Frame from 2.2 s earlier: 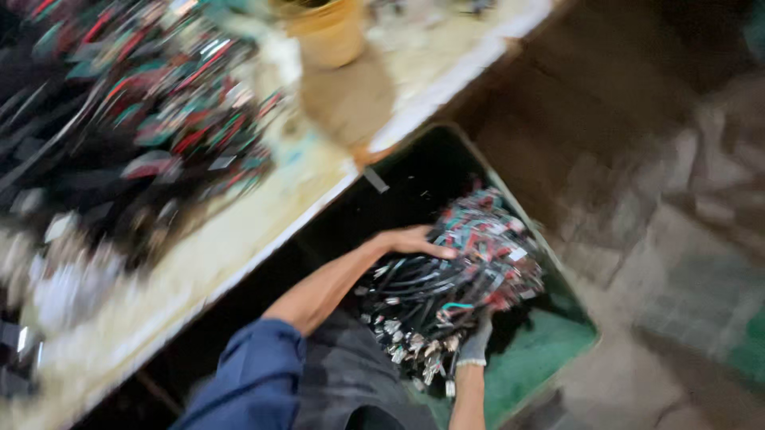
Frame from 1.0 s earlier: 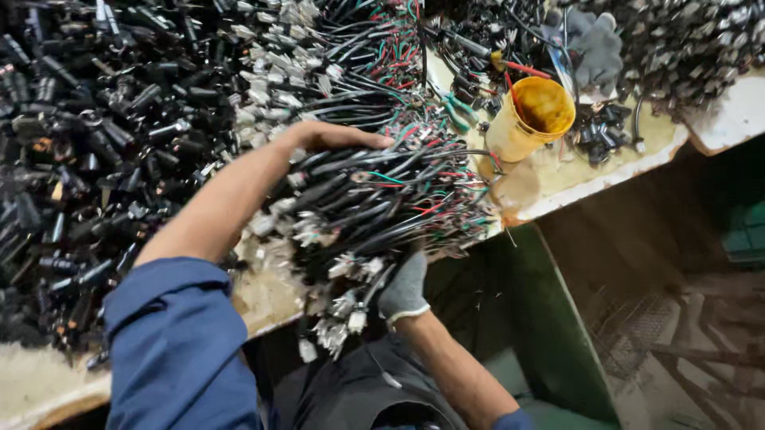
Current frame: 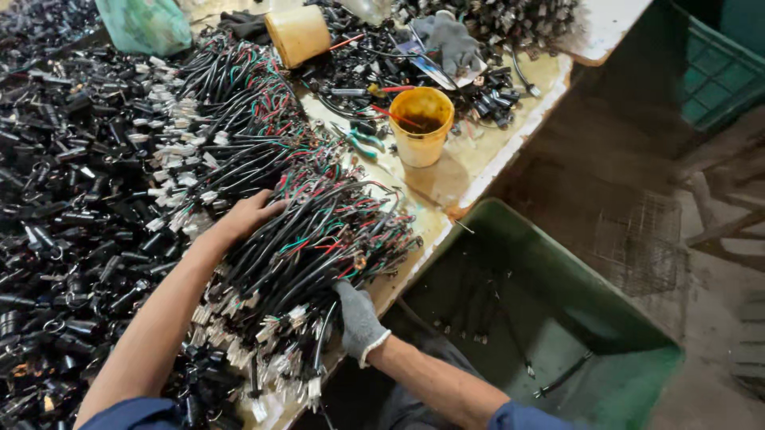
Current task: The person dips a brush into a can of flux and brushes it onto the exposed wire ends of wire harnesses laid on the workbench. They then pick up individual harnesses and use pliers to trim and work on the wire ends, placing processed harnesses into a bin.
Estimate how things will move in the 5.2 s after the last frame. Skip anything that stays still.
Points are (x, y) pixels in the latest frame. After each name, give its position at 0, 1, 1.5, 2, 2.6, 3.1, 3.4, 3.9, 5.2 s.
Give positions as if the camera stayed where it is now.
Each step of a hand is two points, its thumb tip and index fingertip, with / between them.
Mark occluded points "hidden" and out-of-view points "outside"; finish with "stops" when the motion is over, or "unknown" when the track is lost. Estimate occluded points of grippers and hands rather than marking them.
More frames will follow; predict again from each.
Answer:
bundle of black wire harnesses: (305, 257) (302, 248) (301, 251) (278, 240) (288, 238) stops
red-handled flux brush: (392, 90) (392, 90) (392, 90) (392, 90) (392, 90) (383, 93) (381, 110) (381, 120) (451, 79)
left hand: (292, 197)/(280, 186) (324, 307)/(321, 246) (327, 309)/(325, 248) (300, 284)/(302, 235) (318, 293)/(305, 242) (315, 286)/(303, 239) (329, 282)/(305, 239) (316, 287)/(304, 244) (318, 279)/(311, 237)
right hand: (332, 277)/(321, 282) (329, 295)/(314, 288) (347, 303)/(362, 305) (323, 286)/(329, 287) (411, 161)/(414, 141) (398, 88)/(386, 85) (388, 99)/(378, 96) (361, 153)/(359, 154) (475, 71)/(482, 79)

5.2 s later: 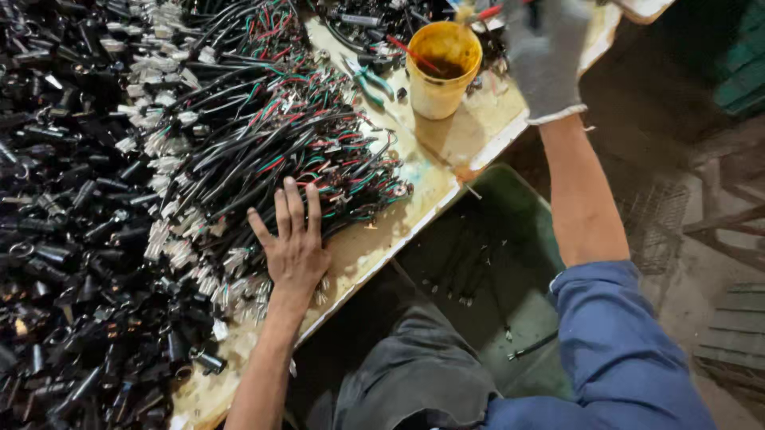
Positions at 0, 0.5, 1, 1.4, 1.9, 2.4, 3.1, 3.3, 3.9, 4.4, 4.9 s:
red-handled flux brush: (488, 13) (453, 72) (418, 132) (390, 179) (413, 184) (384, 152) (361, 148) (364, 148) (301, 82) (289, 62) (317, 49)
left hand: (312, 228)/(308, 183) (309, 235)/(306, 187) (313, 254)/(291, 195) (310, 257)/(289, 197) (310, 252)/(290, 194) (308, 251)/(290, 196) (305, 251)/(290, 197) (306, 252)/(290, 198) (309, 247)/(293, 193) (313, 244)/(297, 190) (312, 238)/(301, 186)

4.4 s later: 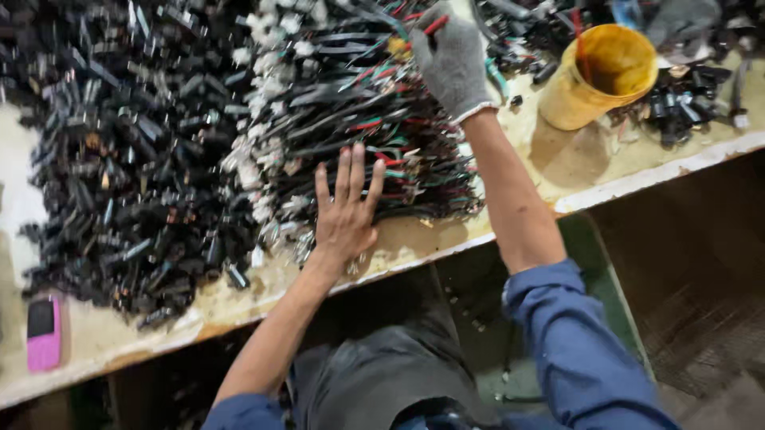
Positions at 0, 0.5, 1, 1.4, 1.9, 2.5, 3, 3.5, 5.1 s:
red-handled flux brush: (426, 30) (460, 27) (430, 41) (397, 134) (595, 153) (489, 131) (494, 123) (483, 113) hidden
left hand: (369, 215)/(378, 160) (371, 210)/(383, 158) (378, 204)/(387, 158) (377, 201)/(389, 158) (377, 209)/(385, 163) (365, 225)/(368, 169) stops
right hand: (425, 15)/(433, 21) (455, 12)/(460, 21) (436, 22)/(441, 30) (408, 133)/(410, 124) (604, 140)/(600, 147) (508, 125)/(504, 132) (501, 112)/(499, 118) (496, 105)/(494, 112) unknown

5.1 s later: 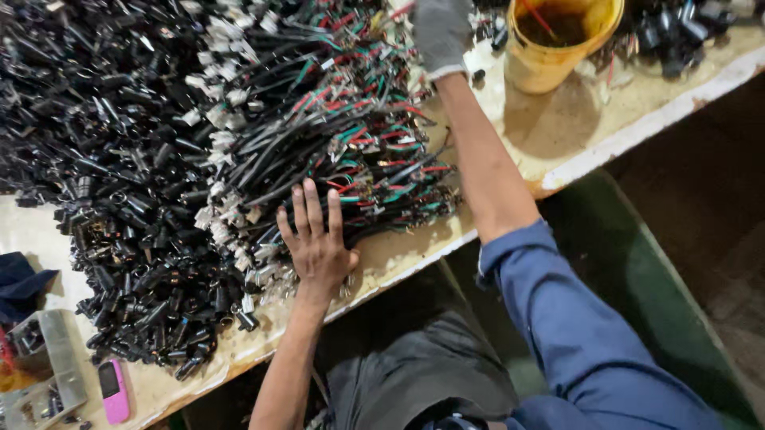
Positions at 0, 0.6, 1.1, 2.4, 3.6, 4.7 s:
red-handled flux brush: hidden outside (485, 38) (409, 83) (431, 201) (485, 207)

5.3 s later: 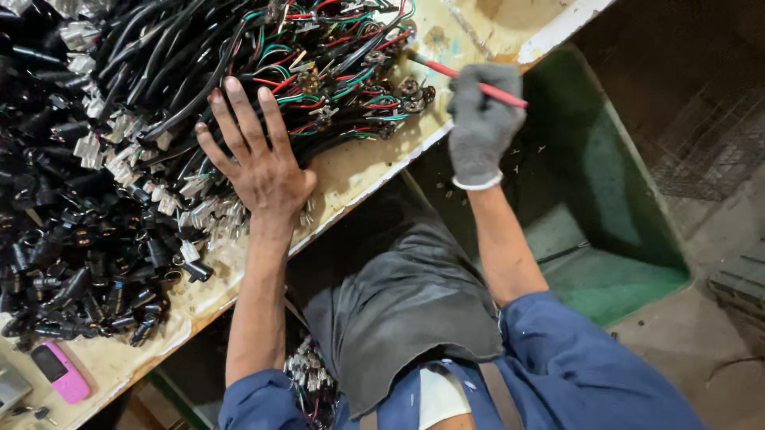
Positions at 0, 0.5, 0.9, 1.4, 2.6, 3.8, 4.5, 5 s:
red-handled flux brush: (460, 78) (505, 111) (463, 138) (446, 122) (469, 188) (391, 139) (498, 138) (485, 132)
right hand: (464, 73)/(469, 78) (493, 105)/(499, 106) (476, 135)/(485, 133) (466, 126)/(471, 124) (452, 177)/(459, 173) (405, 146)/(396, 135) (488, 141)/(494, 135) (487, 129)/(494, 126)

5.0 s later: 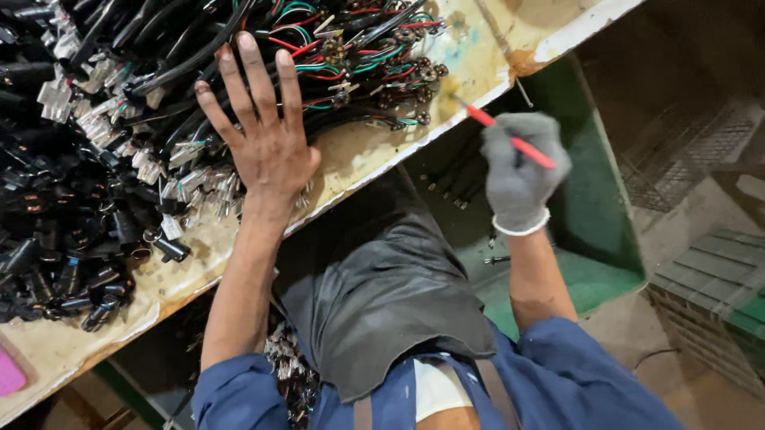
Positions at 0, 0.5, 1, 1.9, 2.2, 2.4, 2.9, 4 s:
red-handled flux brush: (496, 128) (538, 104) (601, 67) outside outside outside outside outside
left hand: (288, 128)/(275, 60) (281, 118)/(273, 48) (289, 128)/(270, 51) (283, 118)/(263, 50) (289, 125)/(261, 49) (285, 130)/(258, 52) (290, 126)/(261, 52) (293, 124)/(267, 46)

